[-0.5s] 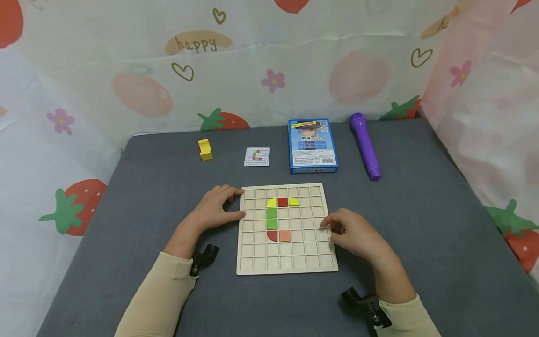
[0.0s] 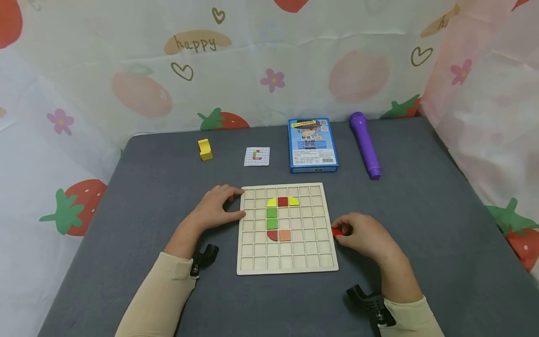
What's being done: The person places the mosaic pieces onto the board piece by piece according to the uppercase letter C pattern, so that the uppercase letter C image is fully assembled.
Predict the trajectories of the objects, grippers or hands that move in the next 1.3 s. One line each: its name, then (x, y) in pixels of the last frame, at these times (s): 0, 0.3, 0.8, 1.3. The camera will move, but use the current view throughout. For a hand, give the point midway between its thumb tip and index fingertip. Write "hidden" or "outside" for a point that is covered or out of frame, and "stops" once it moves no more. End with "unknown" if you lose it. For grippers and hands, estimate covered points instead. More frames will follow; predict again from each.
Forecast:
red quarter-circle mosaic piece: (338, 231) (339, 227) (340, 224) (315, 225)
right hand: (328, 229) (330, 224) (330, 222) (310, 224)

